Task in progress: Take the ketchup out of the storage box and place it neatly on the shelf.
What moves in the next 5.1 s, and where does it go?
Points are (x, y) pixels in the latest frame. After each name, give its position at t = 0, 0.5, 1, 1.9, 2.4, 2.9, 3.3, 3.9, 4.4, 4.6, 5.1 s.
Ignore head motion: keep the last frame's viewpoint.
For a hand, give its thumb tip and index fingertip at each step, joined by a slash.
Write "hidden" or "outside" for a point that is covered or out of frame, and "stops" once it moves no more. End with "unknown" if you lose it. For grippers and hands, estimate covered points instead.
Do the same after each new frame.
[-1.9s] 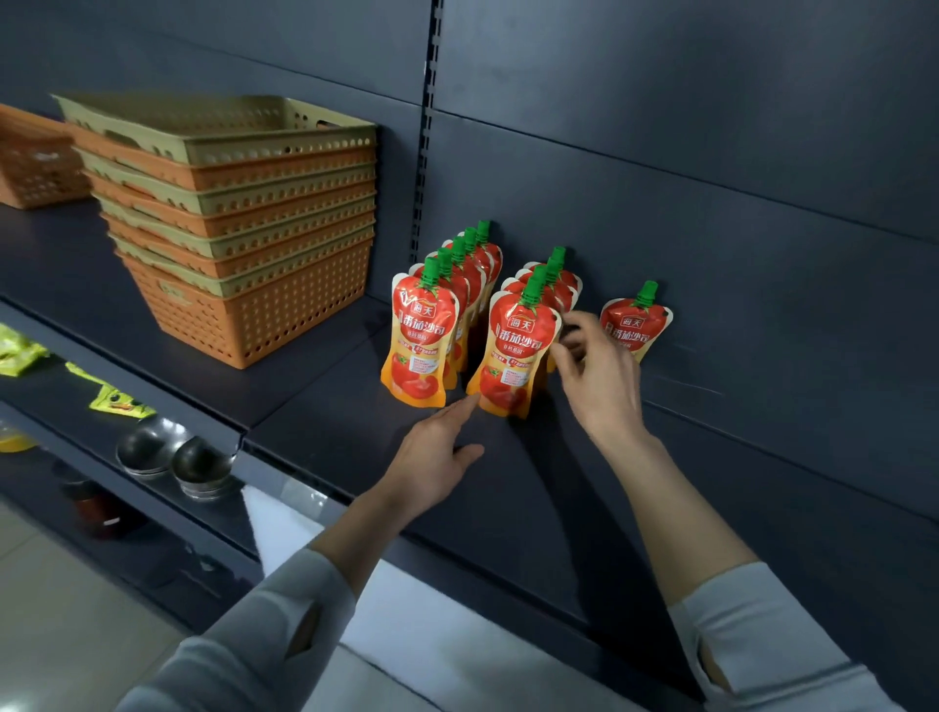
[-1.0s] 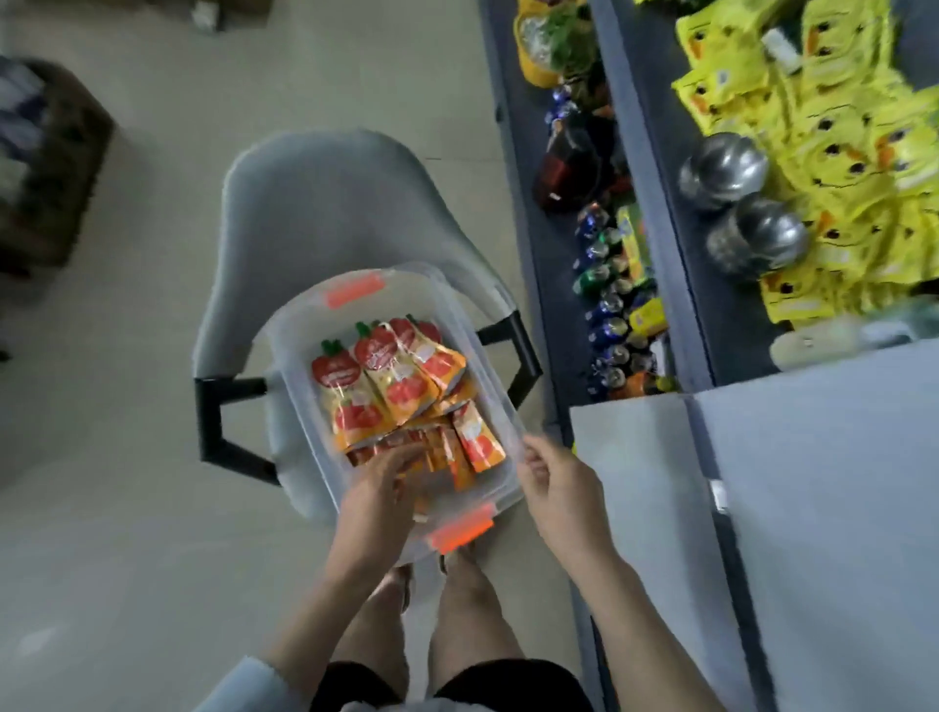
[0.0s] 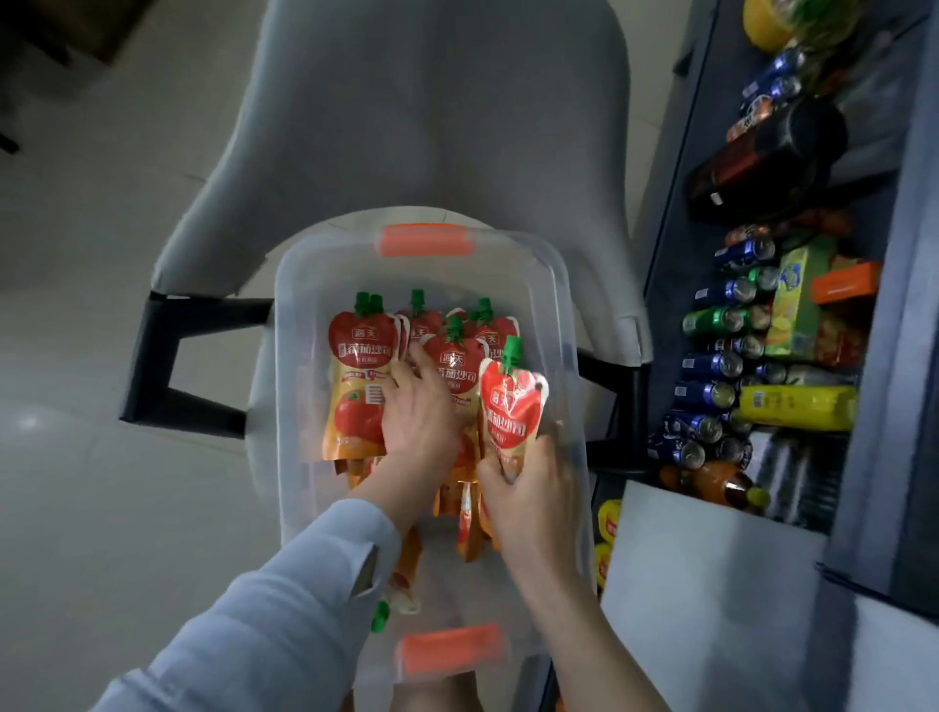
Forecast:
red ketchup pouch with green cap: (509, 418) (558, 545) outside hidden hidden hidden hidden hidden hidden hidden hidden
red ketchup pouch with green cap: (455, 376) (453, 439) outside hidden hidden hidden hidden hidden hidden hidden hidden
left hand: (462, 410)/(410, 340) (468, 427)/(445, 387) outside/(739, 614) unknown
right hand: (486, 451)/(516, 428) (556, 490)/(552, 479) outside unknown

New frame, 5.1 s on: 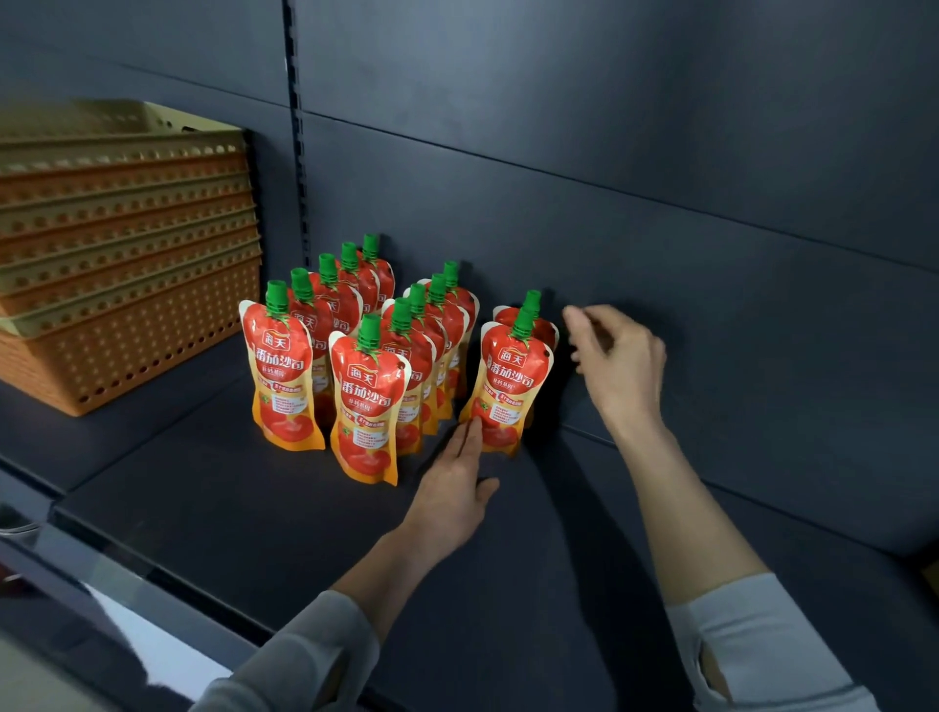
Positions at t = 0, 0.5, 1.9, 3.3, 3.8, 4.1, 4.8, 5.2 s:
red ketchup pouch with green cap: (508, 383) (507, 375) (518, 364) stops
left hand: (494, 473)/(472, 406) (498, 464)/(475, 400) (432, 514)/(446, 464) outside outside outside outside outside
right hand: (563, 309)/(564, 322) (527, 347)/(535, 333) (545, 406)/(535, 388) outside outside outside outside (257, 652)/(289, 591)

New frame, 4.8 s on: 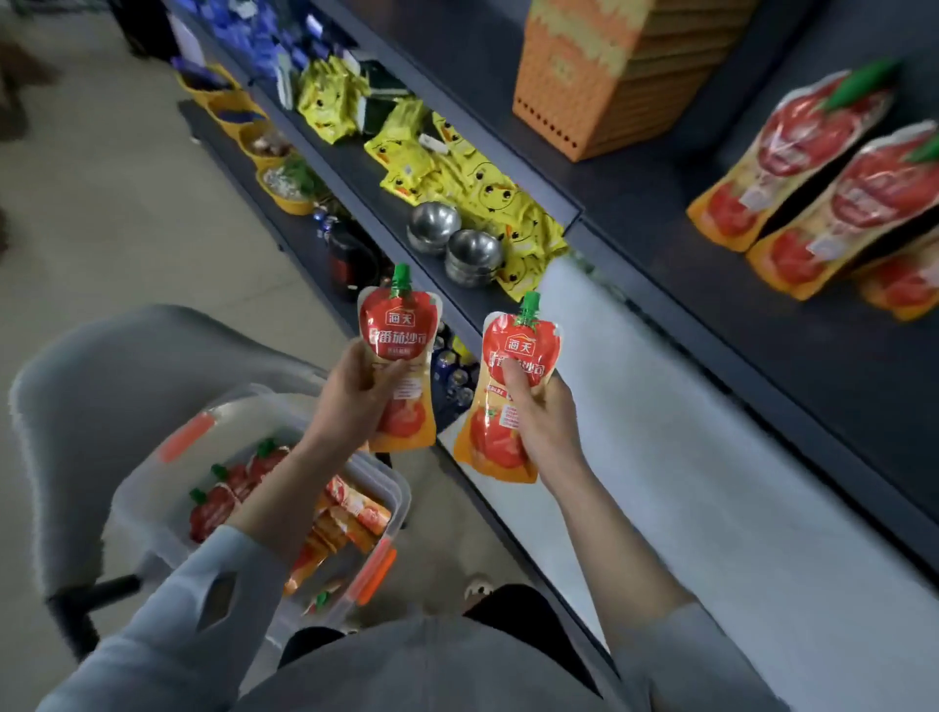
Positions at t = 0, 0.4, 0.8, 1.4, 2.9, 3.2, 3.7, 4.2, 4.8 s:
red ketchup pouch with green cap: (509, 393) (816, 363) outside outside outside outside outside hidden hidden
red ketchup pouch with green cap: (399, 364) (705, 302) (910, 262) outside outside outside stops
left hand: (406, 364)/(395, 351) (649, 314)/(633, 299) (821, 262)/(800, 243) (857, 250)/(828, 232) (878, 348)/(880, 299) (875, 347)/(876, 291) (869, 344)/(877, 290) (647, 350)/(664, 328) (302, 571)/(284, 545)
right hand: (507, 360)/(502, 371) (870, 318)/(855, 303) outside outside outside outside outside (775, 347)/(781, 325) (340, 490)/(332, 473)

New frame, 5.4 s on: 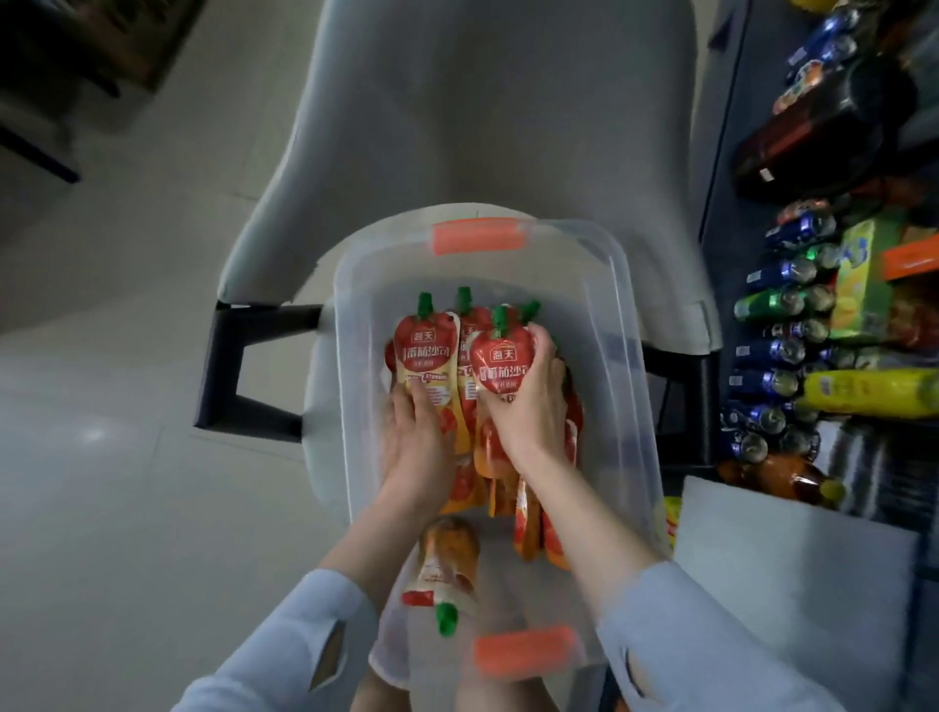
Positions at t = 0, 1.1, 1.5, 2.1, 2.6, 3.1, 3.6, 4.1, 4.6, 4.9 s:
red ketchup pouch with green cap: (500, 389) (653, 613) hidden hidden hidden hidden hidden hidden hidden hidden
red ketchup pouch with green cap: (427, 374) (498, 509) hidden hidden hidden hidden hidden hidden hidden hidden
left hand: (445, 419)/(409, 366) (524, 502)/(486, 431) outside unknown
right hand: (480, 384)/(536, 323) (654, 556)/(658, 519) unknown

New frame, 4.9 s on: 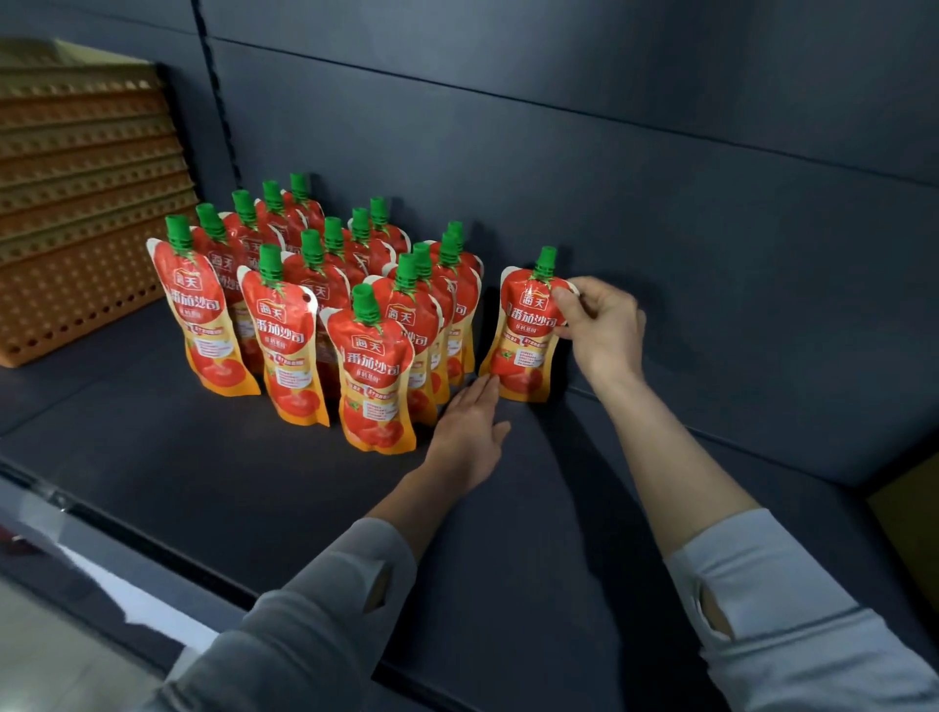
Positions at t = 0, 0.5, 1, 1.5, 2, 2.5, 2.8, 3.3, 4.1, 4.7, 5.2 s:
red ketchup pouch with green cap: (527, 330) (528, 332) (543, 298) stops
red ketchup pouch with green cap: hidden hidden hidden outside outside outside outside outside outside (530, 439) (518, 362)
red ketchup pouch with green cap: hidden hidden hidden outside outside outside outside outside outside (256, 481) (309, 444)
left hand: (504, 416)/(490, 367) (499, 427)/(492, 381) (284, 594)/(310, 553) outside outside outside outside outside outside (254, 471)/(262, 430) (308, 438)/(307, 404)
right hand: (556, 285)/(549, 291) (559, 301)/(567, 289) (395, 497)/(404, 461) outside outside outside outside outside outside (523, 410)/(538, 395) (510, 344)/(526, 340)

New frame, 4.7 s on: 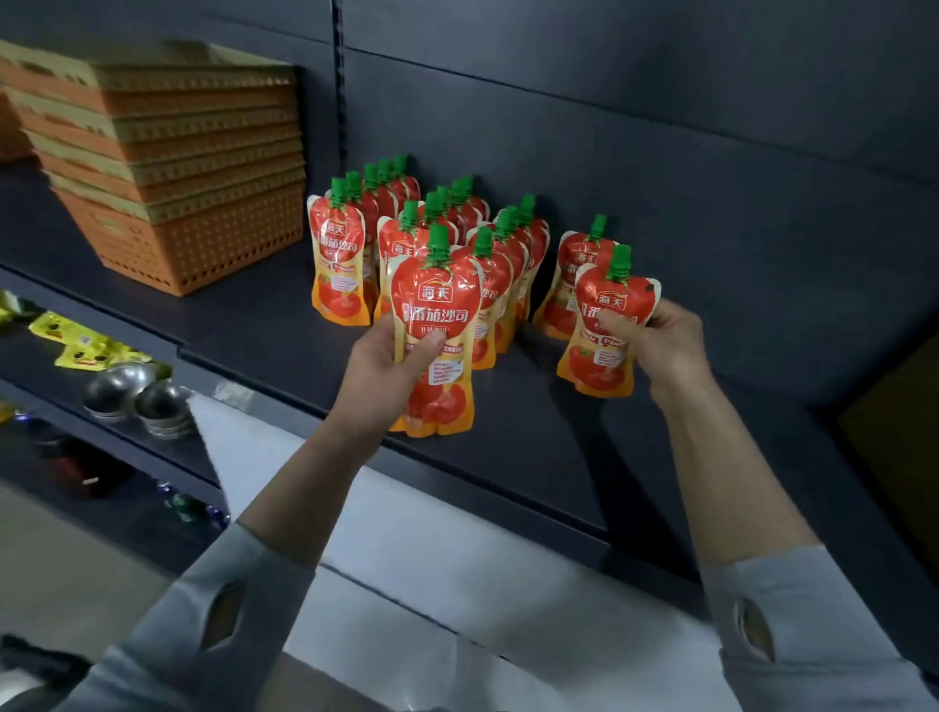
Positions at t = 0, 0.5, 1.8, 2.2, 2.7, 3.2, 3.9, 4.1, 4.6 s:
red ketchup pouch with green cap: (607, 326) (579, 297) (587, 242) (587, 242) (587, 242) (587, 242) hidden hidden hidden
red ketchup pouch with green cap: (436, 341) (454, 330) (588, 326) (570, 303) (568, 299) (571, 298) hidden hidden hidden
left hand: (442, 329)/(438, 309) (459, 321)/(448, 306) (547, 397)/(541, 362) (551, 383)/(543, 341) (550, 378)/(542, 335) (519, 381)/(523, 349) outside/(4, 711) outside outside
right hand: (596, 314)/(607, 304) (570, 286)/(583, 283) (613, 288)/(611, 287) (590, 267)/(590, 263) (587, 265)/(588, 262) (601, 287)/(613, 259) (123, 644)/(135, 622) outside outside

